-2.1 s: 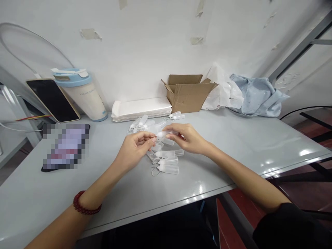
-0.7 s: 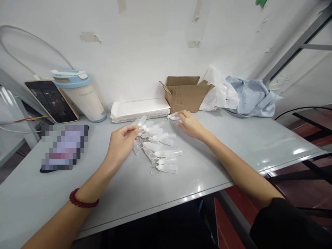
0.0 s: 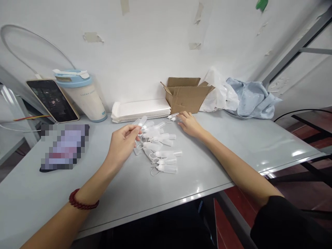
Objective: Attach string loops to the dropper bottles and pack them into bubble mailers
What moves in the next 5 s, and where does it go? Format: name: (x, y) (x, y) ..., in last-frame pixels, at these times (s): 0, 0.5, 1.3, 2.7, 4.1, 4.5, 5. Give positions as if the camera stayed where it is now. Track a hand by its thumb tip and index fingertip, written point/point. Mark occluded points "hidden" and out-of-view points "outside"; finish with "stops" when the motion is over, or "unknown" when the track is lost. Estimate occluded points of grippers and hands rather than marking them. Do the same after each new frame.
small translucent dropper bottle: (176, 120) (175, 117) (165, 129) (163, 138) (164, 140) (161, 142) (161, 142)
small translucent dropper bottle: (173, 116) (173, 116) (173, 116) (173, 116) (173, 116) (172, 117) (176, 123)
left hand: (141, 128)/(143, 131) (143, 129)/(145, 132) (153, 135)/(154, 136) (155, 136)/(154, 141) (154, 139)/(153, 144) (141, 135)/(144, 135) (142, 135)/(145, 134)
right hand: (180, 123)/(176, 117) (176, 117)/(174, 118) (168, 124)/(168, 132) (164, 134)/(162, 139) (171, 123)/(168, 124) (173, 126)/(171, 115) (176, 123)/(177, 122)

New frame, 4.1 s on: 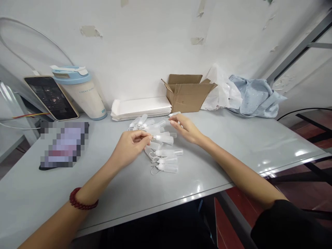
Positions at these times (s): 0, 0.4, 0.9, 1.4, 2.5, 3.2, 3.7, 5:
small translucent dropper bottle: (175, 114) (173, 115) (176, 121) (163, 127) (161, 131) (161, 133) (158, 136) (164, 129)
left hand: (154, 138)/(153, 143) (141, 133)/(144, 133) (142, 133)/(145, 132) (147, 129)/(149, 134) (150, 130)/(151, 137) (152, 131)/(152, 138) (153, 135)/(154, 140) (145, 127)/(145, 131)
right hand: (171, 121)/(168, 122) (174, 124)/(172, 113) (176, 121)/(177, 120) (168, 130)/(166, 128) (165, 133)/(165, 131) (166, 135)/(163, 133) (164, 138)/(163, 136) (166, 133)/(166, 130)

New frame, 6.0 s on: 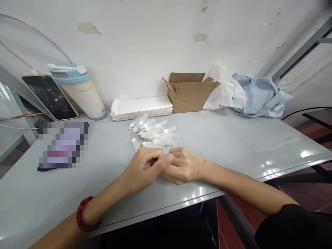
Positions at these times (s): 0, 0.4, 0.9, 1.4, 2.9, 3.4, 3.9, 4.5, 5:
small translucent dropper bottle: (163, 141) (163, 141) hidden hidden hidden (159, 144) (151, 126) hidden hidden
white bubble mailer: (142, 104) (142, 104) (142, 104) (139, 104) (185, 124) (188, 122) (185, 125) (183, 127) (188, 121)
left hand: (172, 157)/(155, 171) (171, 158)/(157, 173) (161, 148)/(150, 163) (146, 134)/(136, 149) (152, 131)/(151, 147) (158, 150)/(151, 162) (140, 123)/(143, 131) (152, 135)/(152, 136) (158, 145)/(157, 145)
right hand: (159, 172)/(162, 172) (160, 174)/(169, 172) (159, 163)/(161, 162) (165, 106)/(163, 107) (178, 136)/(176, 112) (180, 133)/(174, 115) (178, 134)/(174, 117) (179, 136)/(172, 123) (182, 126)/(180, 113)

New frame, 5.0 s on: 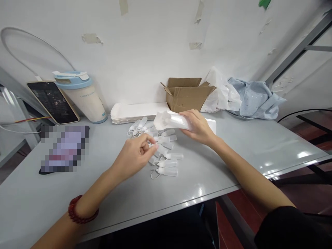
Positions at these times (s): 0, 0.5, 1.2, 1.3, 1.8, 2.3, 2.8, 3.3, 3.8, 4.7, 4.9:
small translucent dropper bottle: (168, 163) (166, 142) (157, 135) hidden hidden hidden hidden hidden hidden hidden hidden
small translucent dropper bottle: (168, 171) (168, 171) (168, 171) (168, 171) (168, 171) (168, 173) (152, 134) hidden hidden hidden hidden
white bubble mailer: (185, 124) (185, 125) (181, 132) (181, 133) (182, 130) (188, 123) (182, 131) (180, 135) (178, 137) (176, 143) (181, 139)
left hand: (157, 147)/(156, 148) (156, 143)/(155, 149) (153, 141)/(156, 142) (152, 141)/(157, 139) (155, 145)/(162, 140) (159, 172)/(161, 174) (148, 138)/(150, 133) (153, 141)/(159, 134) (154, 139)/(145, 130) (156, 136)/(159, 142) (154, 137)/(159, 137)
right hand: (180, 129)/(178, 116) (180, 129)/(177, 118) (175, 139)/(169, 129) (175, 139)/(168, 130) (176, 136)/(170, 127) (182, 127)/(179, 116) (178, 136)/(172, 126) (177, 140)/(169, 132) (177, 141)/(168, 134) (171, 144)/(160, 138) (175, 138)/(165, 136)

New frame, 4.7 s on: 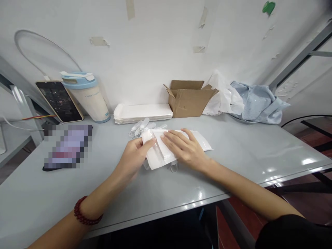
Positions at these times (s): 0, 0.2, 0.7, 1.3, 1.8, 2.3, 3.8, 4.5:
small translucent dropper bottle: (176, 156) (176, 156) (176, 156) (176, 156) (176, 156) (176, 156) (176, 156) (164, 136)
white bubble mailer: (177, 145) (183, 141) (197, 136) (204, 126) (196, 124) (201, 121) stops
white bubble mailer: (143, 111) (143, 111) (143, 111) (143, 111) (145, 111) (144, 112) (195, 127) (190, 131)
left hand: (158, 136)/(160, 143) (156, 137)/(160, 138) (165, 139)/(173, 137) (183, 129)/(181, 131) (152, 113)/(151, 115) (153, 121)/(153, 126) (169, 151)/(169, 151) (154, 143)/(156, 143)
right hand: (172, 145)/(162, 139) (177, 140)/(166, 137) (184, 136)/(174, 137) (193, 139)/(189, 125) (185, 133)/(181, 125) (178, 130)/(180, 119) (183, 132)/(182, 118) (179, 137)/(176, 124)

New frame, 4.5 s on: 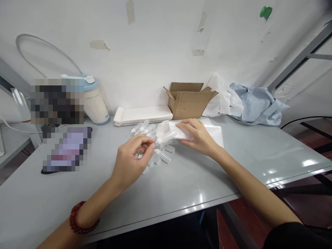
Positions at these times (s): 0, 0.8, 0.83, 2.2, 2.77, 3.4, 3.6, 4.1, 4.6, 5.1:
small translucent dropper bottle: hidden hidden hidden hidden hidden hidden hidden (151, 148) (153, 148) (151, 135)
white bubble mailer: (190, 133) (191, 130) (192, 130) (188, 145) (193, 132) (190, 135) (189, 136) (190, 136) (190, 137) (186, 140)
left hand: (153, 146)/(156, 146) (153, 143)/(157, 140) (156, 146)/(159, 142) (156, 147)/(165, 142) (144, 148)/(142, 144) (147, 149)/(149, 145) (145, 149)/(147, 146) (145, 149)/(145, 148) (144, 143)/(144, 145) (143, 133)/(142, 134)
right hand: (178, 139)/(176, 126) (180, 137)/(178, 125) (181, 135)/(179, 123) (174, 152)/(168, 143) (181, 134)/(180, 124) (178, 138)/(176, 128) (177, 139)/(175, 130) (177, 140)/(175, 130) (177, 140)/(175, 131) (174, 145)/(172, 135)

